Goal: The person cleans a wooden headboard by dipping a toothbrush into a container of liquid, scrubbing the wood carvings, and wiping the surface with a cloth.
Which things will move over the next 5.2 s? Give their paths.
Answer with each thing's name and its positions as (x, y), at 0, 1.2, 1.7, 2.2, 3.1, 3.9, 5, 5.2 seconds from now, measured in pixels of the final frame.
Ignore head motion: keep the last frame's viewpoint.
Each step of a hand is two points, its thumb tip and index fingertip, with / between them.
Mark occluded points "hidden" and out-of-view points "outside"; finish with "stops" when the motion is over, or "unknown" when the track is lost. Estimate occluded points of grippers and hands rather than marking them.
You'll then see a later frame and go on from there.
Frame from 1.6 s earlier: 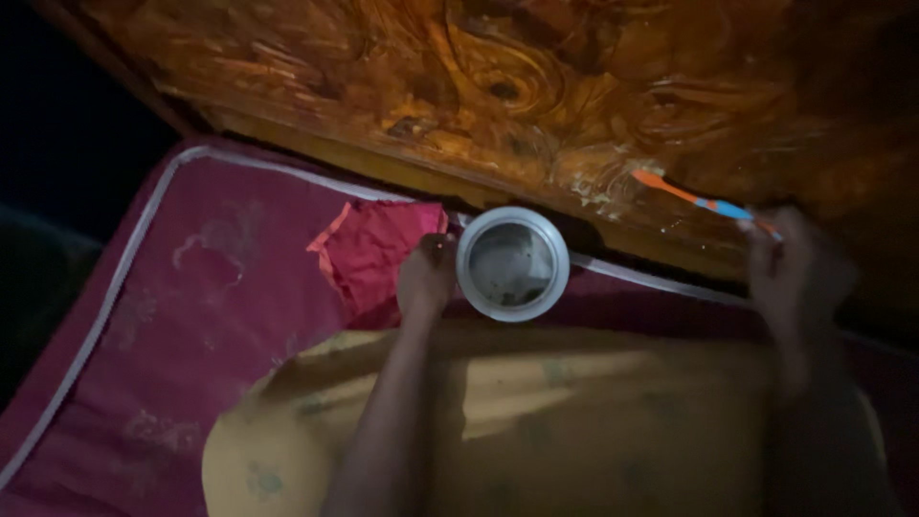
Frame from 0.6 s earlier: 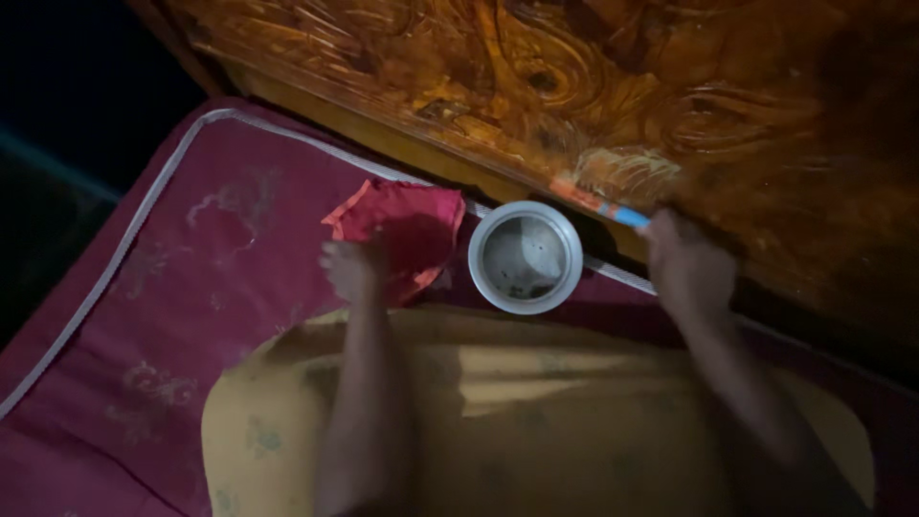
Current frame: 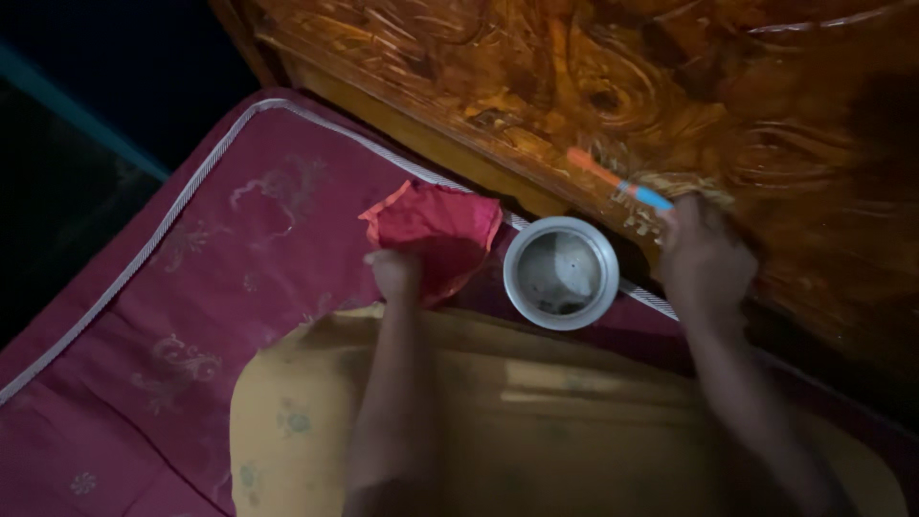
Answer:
orange and blue toothbrush: (635, 191) (628, 189) (623, 189) (678, 193) (627, 211) (601, 289) (566, 318) (566, 318)
red cloth with orange trim: (434, 237) (486, 247) (474, 236) (465, 235) (466, 227) (456, 215) (660, 171) (644, 174)
small round metal pot: (560, 273) (560, 273) (560, 273) (560, 273) (560, 273) (560, 273) (552, 309) (539, 314)
left hand: (406, 249)/(362, 259) (485, 222)/(489, 237) (462, 201)/(466, 211) (454, 197)/(458, 209) (439, 194)/(448, 204) (440, 187)/(455, 177) (526, 282)/(525, 268) (514, 291)/(519, 285)
right hand: (663, 227)/(674, 220) (666, 221)/(663, 211) (653, 222)/(655, 215) (718, 237)/(728, 239) (678, 218)/(691, 212) (654, 304)/(663, 306) (623, 217)/(631, 190) (619, 209)/(622, 187)

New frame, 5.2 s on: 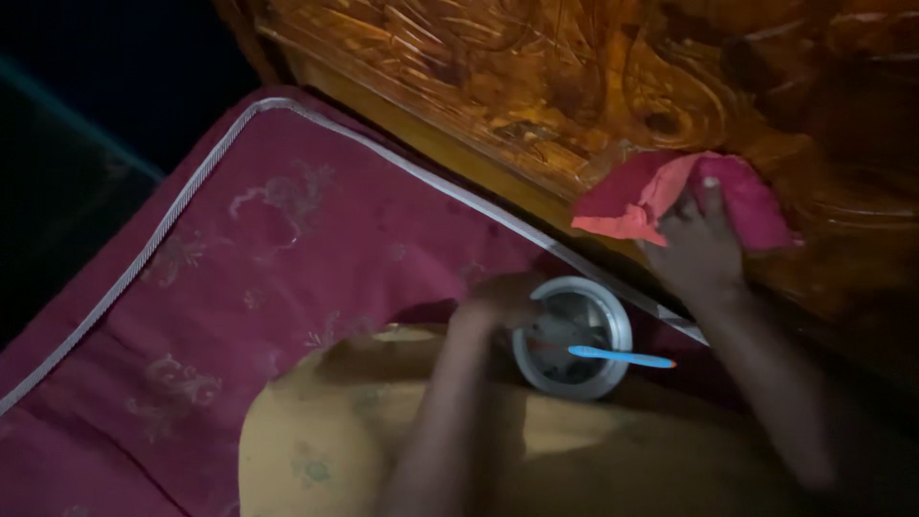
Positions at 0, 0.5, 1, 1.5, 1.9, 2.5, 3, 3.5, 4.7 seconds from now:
red cloth with orange trim: (686, 198) (674, 231) (637, 173) (602, 186) (651, 218) (759, 267) (780, 215) (679, 235) (579, 204)
left hand: (541, 311)/(544, 304) (544, 290)/(527, 265) (547, 269)/(530, 266) (532, 261)/(517, 260) (532, 254)/(522, 261) (530, 254)/(517, 269) (537, 256)/(525, 267) (531, 259)/(520, 261) (517, 265)/(512, 258)
right hand: (650, 230)/(654, 208) (627, 266)/(641, 243) (575, 220)/(583, 187) (575, 233)/(591, 178) (634, 267)/(638, 251) (764, 327)/(752, 311) (710, 233)/(749, 212) (671, 274)/(655, 241) (572, 237)/(561, 205)

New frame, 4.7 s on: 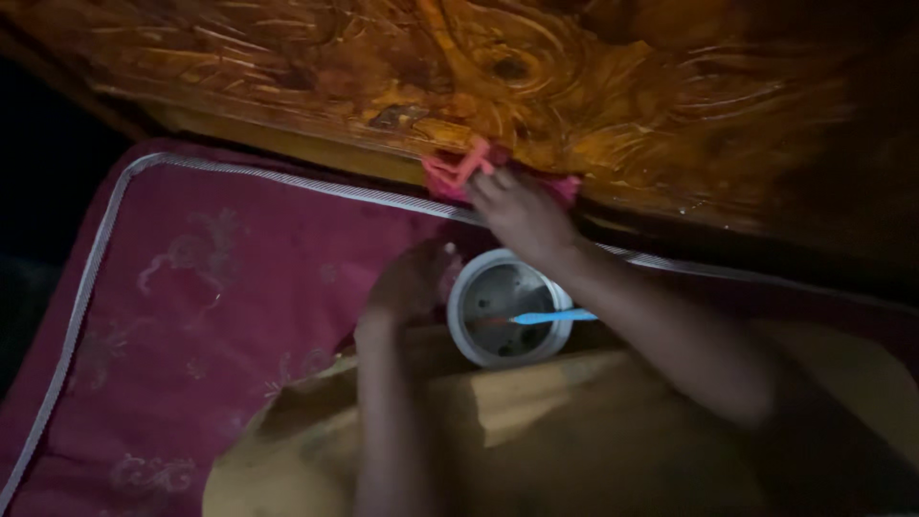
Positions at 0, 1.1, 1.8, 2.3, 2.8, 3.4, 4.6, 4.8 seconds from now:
orange and blue toothbrush: (540, 317) (540, 317) (540, 317) (603, 287) (620, 309) (634, 294) outside outside
red cloth with orange trim: (491, 172) (604, 215) (370, 236) (495, 312) (507, 305) (506, 311) (520, 263) (518, 262)
small round metal pot: (510, 307) (510, 307) (523, 295) (586, 256) (590, 268) stops
left hand: (450, 253)/(446, 245) (527, 266)/(544, 246) (367, 231)/(363, 250) (523, 269)/(513, 274) (532, 272)/(514, 276) (530, 274)/(526, 277) (468, 217)/(487, 204) (458, 214)/(475, 211)
right hand: (495, 209)/(473, 179) (701, 223)/(655, 176) (564, 281)/(570, 272) (630, 245)/(638, 232) (630, 306)/(643, 245) (672, 284)/(658, 283) (856, 171)/(867, 172) (844, 127)/(859, 108)

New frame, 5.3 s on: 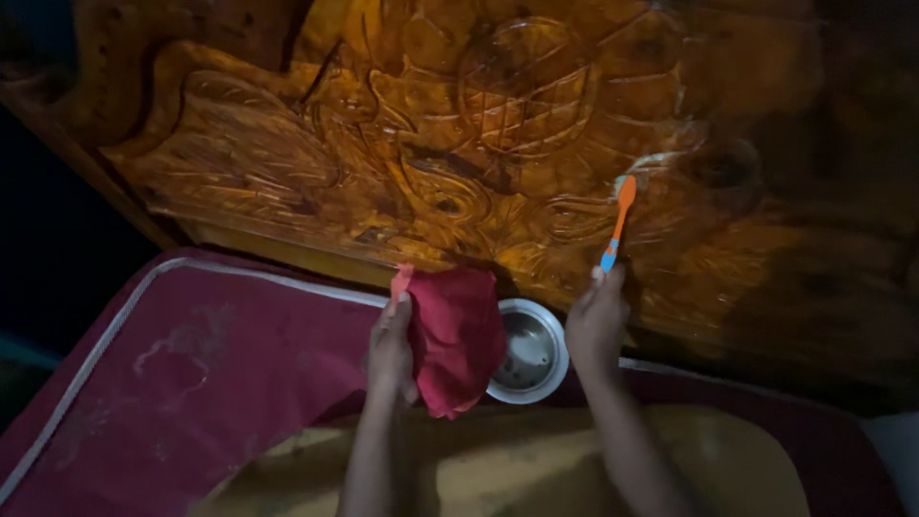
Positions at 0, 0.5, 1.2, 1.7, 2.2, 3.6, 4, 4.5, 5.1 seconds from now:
orange and blue toothbrush: (615, 244) (587, 251) (588, 268) (532, 364) (611, 287) (709, 234) (705, 206) (680, 222) (647, 240)
red cloth with orange trim: (452, 337) (440, 330) (426, 323) (385, 312) (407, 309) (405, 316) (404, 315) (395, 318) (393, 320)
left hand: (401, 296)/(414, 282) (390, 290)/(401, 275) (375, 289)/(394, 287) (354, 289)/(360, 271) (353, 282)/(376, 286) (359, 286)/(378, 299) (357, 286)/(377, 300) (353, 284)/(371, 301) (347, 294)/(369, 297)
right hand: (596, 284)/(604, 269) (612, 282)/(615, 284) (607, 302)/(616, 291) (544, 374)/(546, 366) (656, 326)/(649, 309) (703, 280)/(709, 284) (697, 258)/(707, 259) (673, 260)/(683, 259) (640, 277)/(649, 270)

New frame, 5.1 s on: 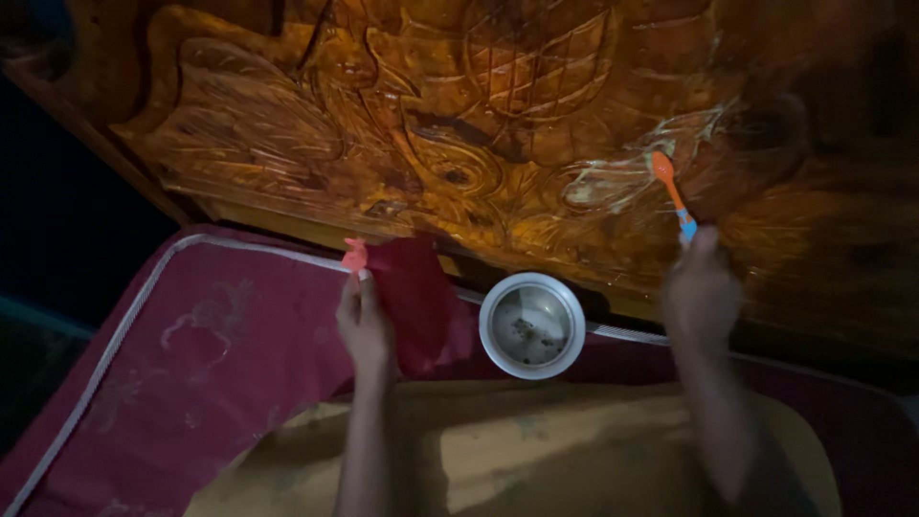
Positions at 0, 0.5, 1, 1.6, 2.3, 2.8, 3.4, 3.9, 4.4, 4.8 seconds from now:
orange and blue toothbrush: (682, 214) (664, 232) (678, 231) (662, 237) (688, 228) (715, 214) (559, 337) (564, 337) stops
red cloth with orange trim: (411, 302) (407, 296) (401, 295) (403, 293) (406, 292) (408, 291) (436, 290) (607, 328) (754, 167) (693, 201)
left hand: (363, 275)/(385, 279) (357, 272)/(381, 270) (358, 270)/(379, 287) (353, 269)/(377, 269) (358, 269)/(382, 275) (359, 269)/(383, 274) (390, 260)/(402, 247) (453, 275)/(426, 256) (447, 274)/(406, 256) (443, 277)/(399, 257)
right hand: (673, 254)/(683, 247) (663, 264)/(672, 262) (672, 257)/(685, 257) (663, 268)/(673, 269) (704, 257)/(713, 252) (712, 246)/(733, 243) (578, 324)/(583, 301) (652, 288)/(641, 290) (672, 179)/(701, 206) (605, 219)/(621, 226)

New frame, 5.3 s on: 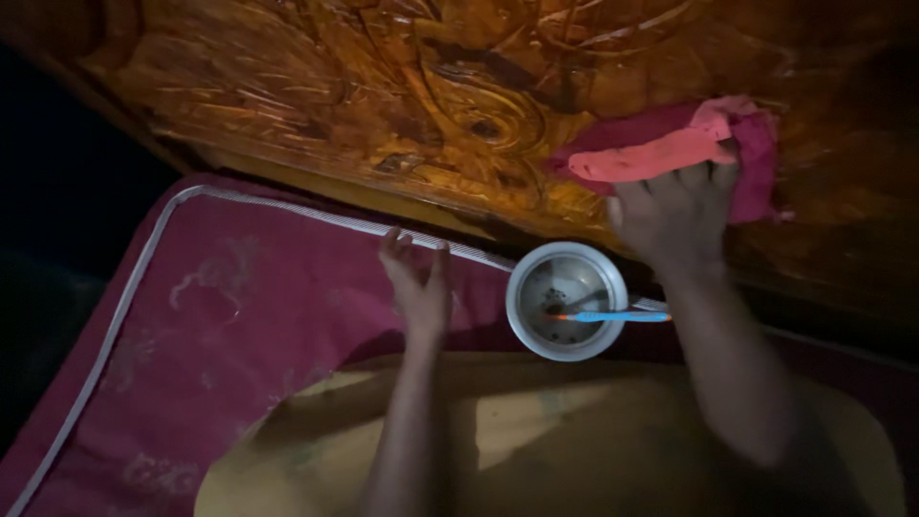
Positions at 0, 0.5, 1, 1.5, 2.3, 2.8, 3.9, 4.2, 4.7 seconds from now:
red cloth with orange trim: (678, 155) (756, 184) (655, 187) (701, 195) (792, 94) (691, 176) (662, 123) (640, 152) (796, 78)
right hand: (628, 175)/(615, 157) (684, 219)/(677, 206) (634, 217)/(624, 209) (673, 212)/(660, 192) (756, 139)/(794, 59) (676, 210)/(671, 177) (635, 164)/(628, 134) (640, 185)/(634, 160) (790, 139)/(787, 101)

